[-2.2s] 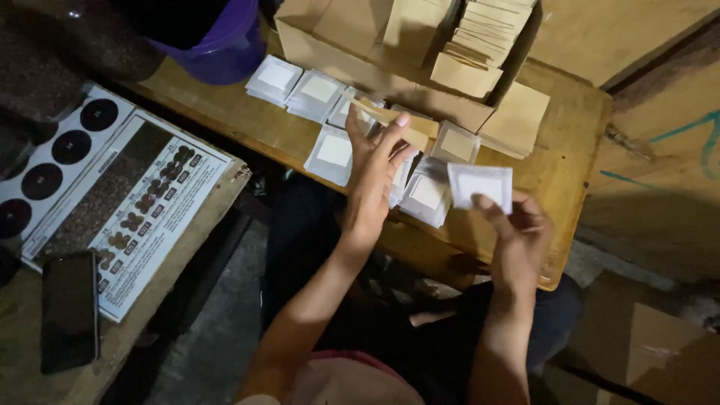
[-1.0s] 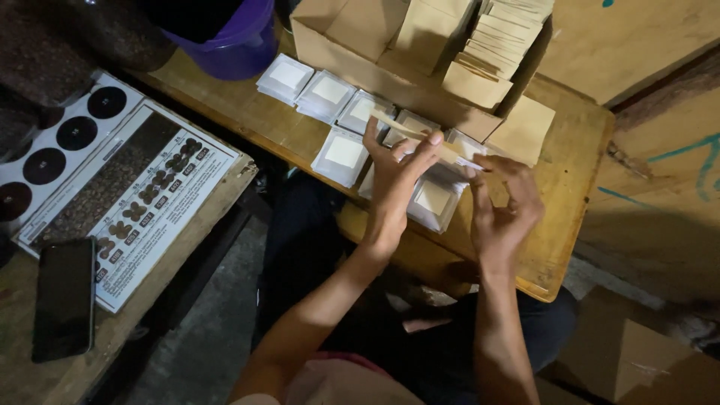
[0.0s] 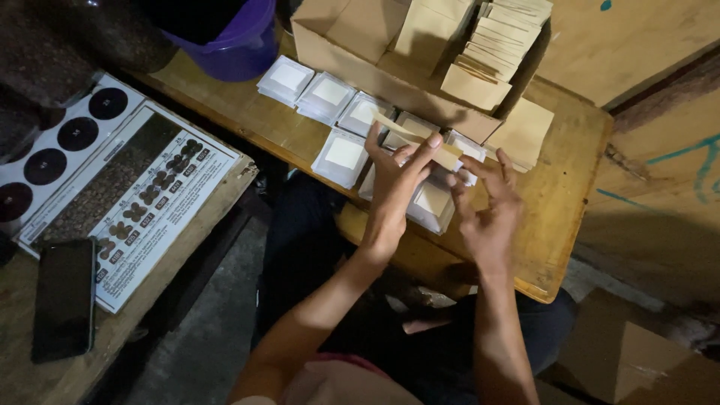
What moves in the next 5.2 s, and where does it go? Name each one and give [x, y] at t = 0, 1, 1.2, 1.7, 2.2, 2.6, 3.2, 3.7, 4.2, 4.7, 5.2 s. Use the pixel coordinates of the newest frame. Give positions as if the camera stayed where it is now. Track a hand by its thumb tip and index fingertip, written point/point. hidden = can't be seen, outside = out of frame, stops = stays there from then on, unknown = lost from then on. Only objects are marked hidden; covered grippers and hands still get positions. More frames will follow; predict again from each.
brown paper envelope: [419, 142] [476, 137] [468, 149] [466, 119] [451, 5] [424, 26] [426, 28] [425, 32] stops
brown paper envelope: [522, 132] [522, 132] [522, 132] [522, 132] [522, 132] [522, 132] [522, 132] [522, 132] [522, 132] [604, 104] [576, 119]
left hand: [442, 130]/[374, 123] [433, 121]/[383, 109] [450, 147]/[444, 136] [457, 99]/[449, 90] outside outside/[408, 3] [401, 1]/outside [403, 12]/[412, 2] outside [468, 61]/[462, 36] [478, 137]/[469, 126]
right hand: [453, 178]/[458, 160] [485, 147]/[498, 142] [482, 151]/[493, 150] [493, 106]/[506, 107] outside [456, 10]/[464, 2] [466, 14]/[458, 6] outside [567, 105]/[568, 110] [570, 124]/[571, 134] [491, 141]/[511, 115]

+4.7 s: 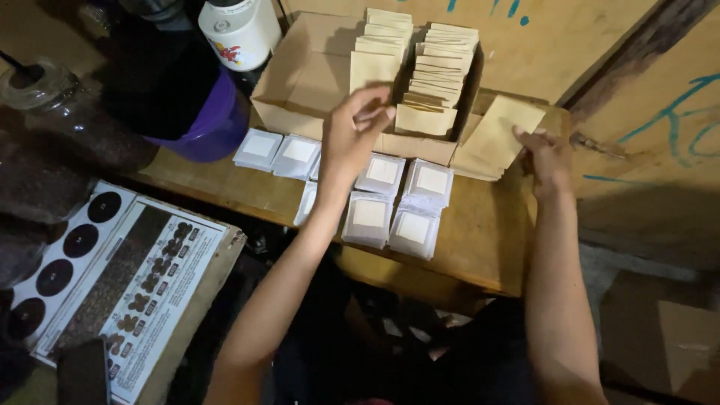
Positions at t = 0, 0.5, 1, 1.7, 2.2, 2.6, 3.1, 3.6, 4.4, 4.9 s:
brown paper envelope: [503, 133] [444, 145] [417, 161] [406, 170] [408, 169] [411, 170] [408, 167] [406, 168] [421, 160] [412, 166]
left hand: [399, 109]/[390, 88] [424, 172]/[417, 162] [390, 181]/[390, 179] [376, 181]/[379, 182] [378, 182]/[381, 184] [379, 181]/[382, 186] [381, 181]/[382, 183] [372, 176]/[376, 179] [389, 190]/[386, 181] [377, 173]/[381, 169]
right hand: [520, 132]/[525, 141] [445, 167]/[456, 142] [452, 151]/[460, 128] [440, 161]/[458, 145] [441, 162]/[445, 148] [441, 163]/[444, 164] [441, 164]/[438, 152] [446, 163]/[443, 168] [456, 155]/[440, 147] [455, 169]/[443, 157]

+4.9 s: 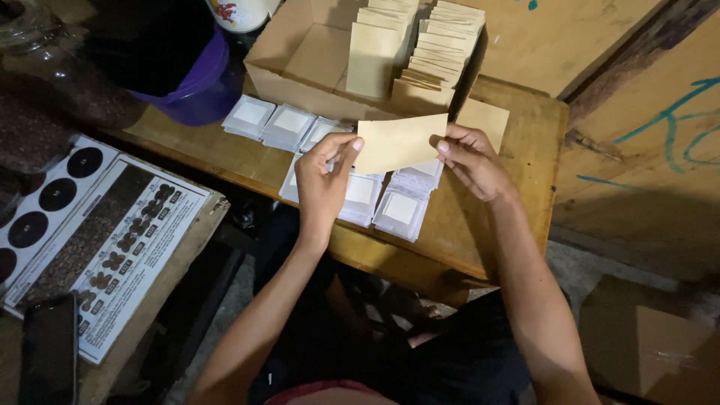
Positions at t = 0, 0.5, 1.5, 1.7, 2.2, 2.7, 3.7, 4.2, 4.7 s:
brown paper envelope: [401, 143] [402, 137] [371, 137] [355, 143] [333, 159] [326, 166] [314, 133] [329, 112] [338, 114]
white drip coffee filter bag: [399, 208] [399, 208] [399, 208] [399, 208] [399, 208] [401, 210] [402, 130] [394, 116] [395, 122]
left hand: [359, 140]/[364, 137] [366, 152]/[365, 143] [400, 126]/[321, 111] [376, 132]/[297, 115] [347, 151]/[285, 144] [339, 152]/[282, 143] [325, 111]/[269, 115] [348, 88]/[285, 105] [359, 96]/[292, 108]
right hand: [444, 149]/[433, 137] [450, 149]/[436, 133] [438, 157]/[418, 137] [456, 138]/[442, 124] [415, 221]/[434, 214] [411, 227]/[435, 212] [402, 148]/[421, 117] [389, 119]/[396, 108] [394, 125]/[400, 118]

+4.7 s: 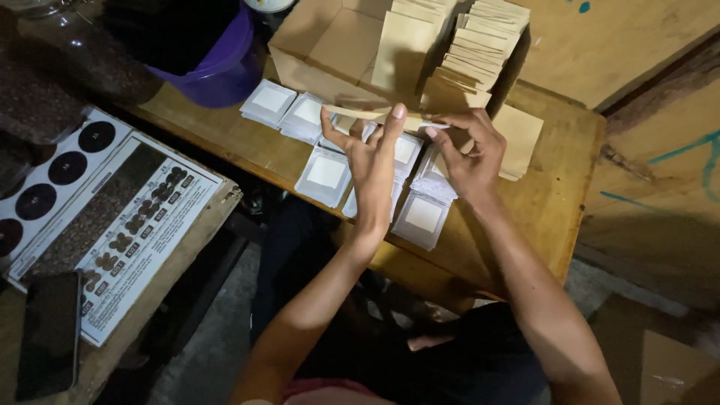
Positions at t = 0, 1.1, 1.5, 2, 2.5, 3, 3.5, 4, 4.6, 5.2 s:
brown paper envelope: [375, 116] [445, 109] [436, 129] [431, 69] outside [393, 44] [393, 49] [395, 48] [396, 47] [402, 48]
left hand: [404, 100]/[324, 104] [407, 105]/[373, 112] [421, 130]/[412, 117] [398, 67]/[394, 59] outside [356, 22]/[366, 37] [354, 29]/[370, 34] [356, 30]/[372, 32] [363, 29]/[367, 24] [388, 38]/[390, 33]
right hand: [430, 129]/[437, 123] [464, 115]/[473, 110] [449, 123]/[459, 112] [445, 110]/[454, 90] outside/[454, 2] [421, 31]/[414, 30] [427, 41]/[428, 46] [419, 46]/[433, 54] outside/[465, 6] [515, 114]/[534, 134]

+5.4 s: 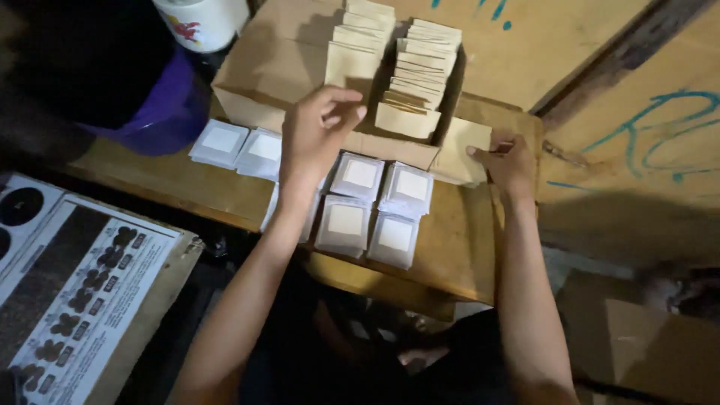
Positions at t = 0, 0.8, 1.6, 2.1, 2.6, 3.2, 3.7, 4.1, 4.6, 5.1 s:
brown paper envelope: [462, 151] [460, 133] [403, 152] [393, 160] [389, 160] [401, 162] [409, 152] [409, 157] [402, 167] [409, 156]
left hand: [367, 109]/[361, 96] [423, 183]/[400, 153] [372, 163]/[376, 166] [357, 166]/[360, 166] [359, 162]/[363, 163] [373, 172]/[376, 170] [372, 168]/[371, 160] [375, 174]/[375, 169] [365, 163]/[367, 160] [370, 180]/[368, 166]
right hand: [478, 150]/[498, 145] [451, 149]/[470, 128] [438, 149]/[447, 130] [426, 158]/[443, 151] [422, 164]/[432, 147] [418, 161]/[430, 161] [445, 150]/[445, 149] [444, 146]/[437, 152] [436, 152]/[430, 162] [443, 143]/[438, 152]

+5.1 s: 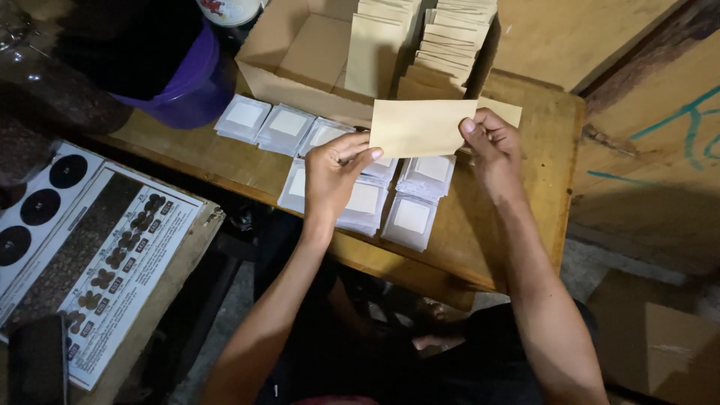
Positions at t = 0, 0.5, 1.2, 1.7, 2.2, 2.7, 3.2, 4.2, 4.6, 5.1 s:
brown paper envelope: [422, 128] [421, 128] [361, 138] [351, 135] [343, 137] [344, 136] [347, 134] [338, 127] [348, 132] [368, 139]
white drip coffee filter bag: [411, 217] [411, 217] [411, 217] [411, 217] [411, 217] [409, 223] [436, 217] [415, 126] [408, 138] [419, 148]
left hand: [380, 153]/[378, 138] [377, 153]/[372, 132] [384, 162]/[333, 107] [367, 154]/[321, 114] [350, 154]/[326, 125] [348, 158]/[326, 134] [340, 139]/[332, 127] [314, 110]/[312, 129] [339, 115]/[320, 133] [370, 125]/[324, 135]
right hand: [459, 114]/[452, 124] [465, 123]/[458, 128] [384, 197]/[379, 161] [407, 186]/[400, 178] [408, 229]/[440, 215] [403, 241]/[448, 210] [440, 227]/[454, 212] [421, 130]/[438, 116] [413, 137]/[421, 130] [411, 146]/[425, 139]

